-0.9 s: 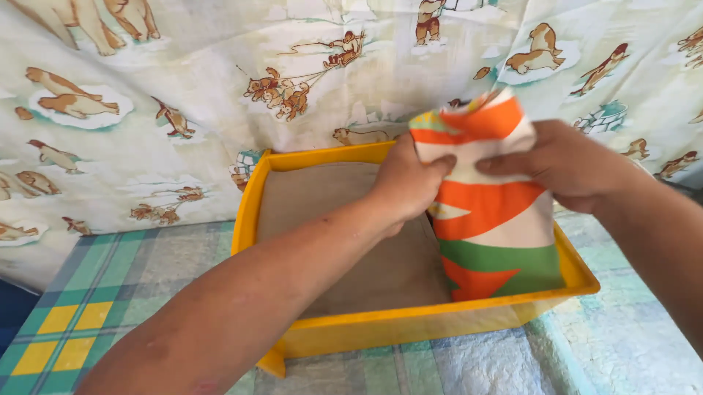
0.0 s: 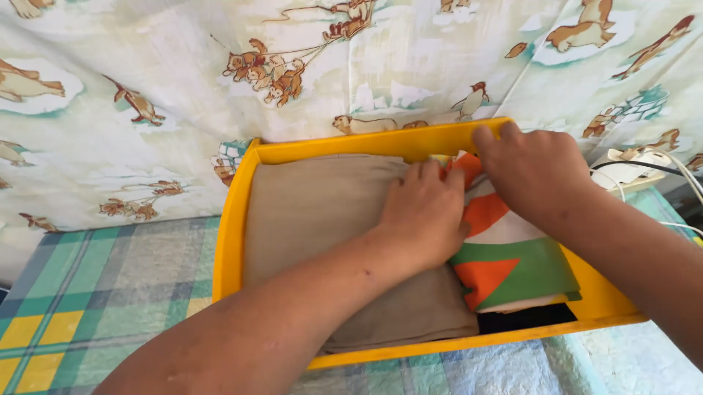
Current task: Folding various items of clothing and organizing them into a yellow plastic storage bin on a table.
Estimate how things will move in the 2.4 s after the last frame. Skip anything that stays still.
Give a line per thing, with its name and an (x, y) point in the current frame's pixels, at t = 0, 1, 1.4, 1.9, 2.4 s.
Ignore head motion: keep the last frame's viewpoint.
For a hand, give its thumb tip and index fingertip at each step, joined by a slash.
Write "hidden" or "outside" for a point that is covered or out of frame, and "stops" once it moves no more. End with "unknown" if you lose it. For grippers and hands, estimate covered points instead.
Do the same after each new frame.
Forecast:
left hand: (468, 229)/(456, 187) (529, 324)/(536, 313) (525, 321)/(543, 311) (544, 302)/(530, 291) (463, 247)/(436, 224)
right hand: (509, 159)/(504, 153) (481, 185)/(465, 180) (475, 187)/(470, 178) (485, 176)/(472, 175) (527, 235)/(469, 192)

